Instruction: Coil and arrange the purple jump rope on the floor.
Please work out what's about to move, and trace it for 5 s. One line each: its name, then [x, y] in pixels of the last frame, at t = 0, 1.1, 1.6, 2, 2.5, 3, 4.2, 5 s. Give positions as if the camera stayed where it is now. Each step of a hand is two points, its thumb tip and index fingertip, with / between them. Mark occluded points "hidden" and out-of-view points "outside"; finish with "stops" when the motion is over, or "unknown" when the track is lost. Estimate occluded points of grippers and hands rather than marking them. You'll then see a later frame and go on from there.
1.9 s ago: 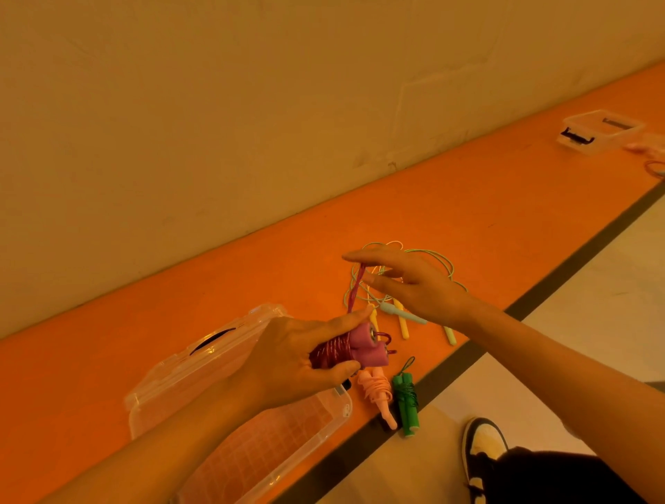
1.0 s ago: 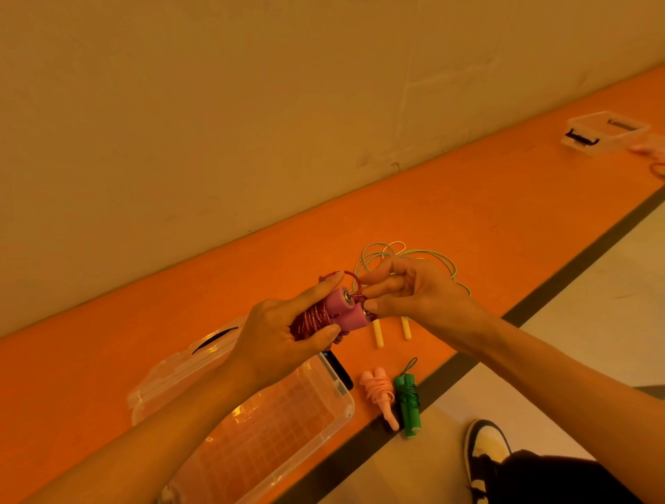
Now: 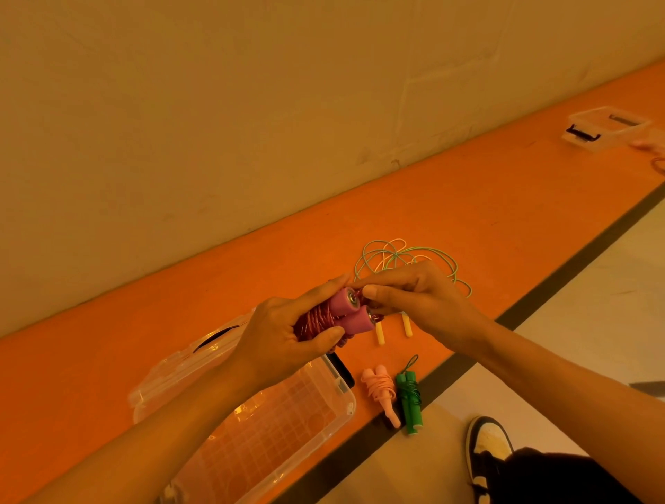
purple jump rope: [325, 318] [326, 318] [324, 315] [324, 315] [325, 313] [329, 324] [329, 328] [330, 333]
left hand: [341, 329]/[342, 272] [339, 327]/[338, 270] [338, 323]/[335, 268] [337, 325]/[337, 269] [340, 323]/[339, 267] [345, 335]/[346, 277] [344, 338]/[346, 279] [346, 342]/[349, 285]
right hand: [368, 289]/[347, 281] [365, 293]/[360, 283] [367, 304]/[356, 256] [366, 293]/[351, 275] [367, 291]/[354, 267] [380, 283]/[364, 258] [370, 286]/[359, 261] [362, 299]/[359, 297]

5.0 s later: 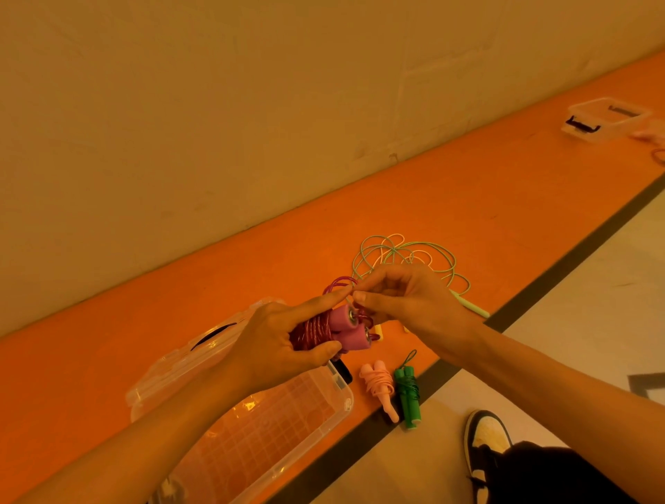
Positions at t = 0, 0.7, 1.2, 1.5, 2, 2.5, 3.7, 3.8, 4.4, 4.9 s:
right hand: [356, 296]/[353, 294] [363, 323]/[347, 295] [362, 308]/[342, 294] [360, 307]/[342, 294] [364, 317]/[344, 300] [364, 314]/[344, 298] [360, 310]/[355, 310] [360, 308]/[355, 308] [366, 319]/[353, 308] [365, 313]/[354, 303]

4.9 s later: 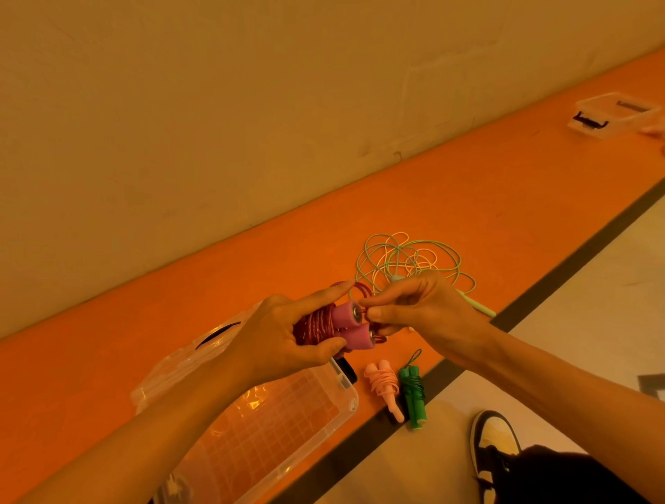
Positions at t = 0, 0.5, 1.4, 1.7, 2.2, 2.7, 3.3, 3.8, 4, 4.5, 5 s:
purple jump rope: [326, 326] [329, 330] [326, 320] [327, 312] [331, 306] [336, 304] [338, 301] [333, 307] [336, 309] [325, 304] [338, 302]
left hand: [344, 337]/[348, 273] [348, 342]/[352, 274] [344, 332]/[347, 270] [350, 322]/[346, 265] [350, 315]/[341, 262] [359, 315]/[347, 260] [361, 310]/[353, 262] [355, 319]/[348, 266] [359, 320]/[354, 265] [354, 315]/[351, 263] [352, 303]/[349, 275]
right hand: [371, 313]/[360, 303] [364, 310]/[361, 299] [370, 317]/[366, 304] [370, 304]/[357, 264] [368, 294]/[380, 294] [375, 293]/[381, 292] [379, 295]/[387, 297] [376, 299]/[375, 298] [372, 305]/[385, 302] [400, 271]/[409, 270] [410, 261]/[412, 241]

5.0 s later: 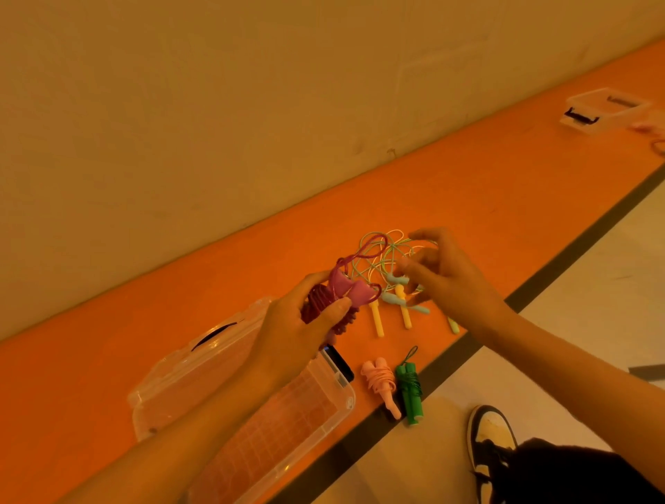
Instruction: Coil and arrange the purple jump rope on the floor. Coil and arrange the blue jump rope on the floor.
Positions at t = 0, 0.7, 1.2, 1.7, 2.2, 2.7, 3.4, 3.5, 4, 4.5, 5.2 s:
purple jump rope: [332, 301] [415, 342] [446, 365] [440, 405] [437, 405] [442, 399] stops
left hand: [346, 302]/[343, 275] [405, 335]/[411, 314] [417, 348]/[398, 330] [414, 372]/[397, 354] [411, 374]/[394, 354] [412, 347]/[395, 324] [402, 292]/[384, 281] [400, 290]/[381, 281] [403, 291]/[387, 282] [399, 292]/[384, 276] [403, 268]/[383, 252]
right hand: [403, 259]/[405, 240] [416, 349]/[428, 301] [447, 361]/[460, 332] [439, 403]/[447, 371] [433, 397]/[448, 373] [444, 368]/[460, 347] [418, 290]/[429, 277] [413, 284]/[424, 271] [401, 287]/[404, 280] [410, 283]/[412, 279] [406, 282]/[404, 282]

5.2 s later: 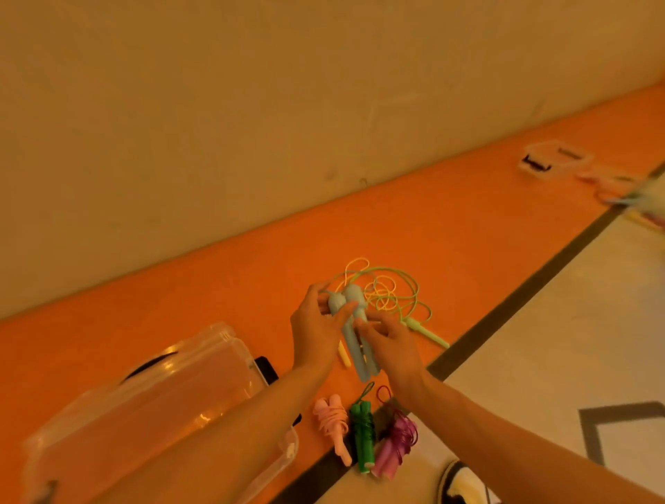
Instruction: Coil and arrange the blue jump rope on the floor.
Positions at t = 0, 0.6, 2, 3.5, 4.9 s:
blue jump rope: [353, 324] [305, 336] [259, 354] [265, 333] [267, 315]
left hand: [355, 302]/[335, 284] [300, 301]/[291, 309] [273, 369]/[271, 318] [256, 364]/[260, 328] [270, 343]/[262, 320]
right hand: [357, 317]/[355, 316] [297, 353]/[311, 331] [272, 353]/[303, 329] [346, 292]/[352, 307] [268, 288]/[263, 282]

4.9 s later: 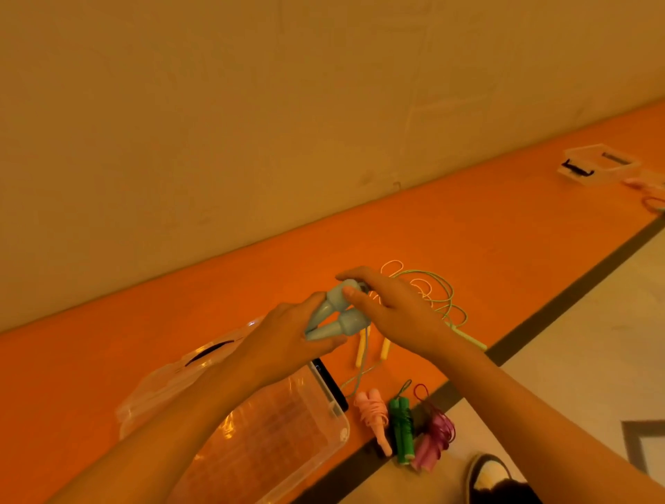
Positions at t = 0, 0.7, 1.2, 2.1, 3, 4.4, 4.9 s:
blue jump rope: [341, 312] [345, 313] [326, 295] [281, 253] [284, 261] [361, 329] [384, 364]
left hand: [343, 337]/[336, 316] [344, 340]/[329, 302] [323, 318]/[308, 293] [290, 267]/[282, 268] [292, 273]/[276, 270] [356, 337]/[348, 332] [386, 398]/[385, 336]
right hand: [345, 289]/[338, 283] [347, 289]/[345, 297] [402, 274]/[394, 287] [395, 283]/[385, 297] [361, 321]/[367, 332] [394, 268]/[391, 269] [380, 287]/[379, 288]

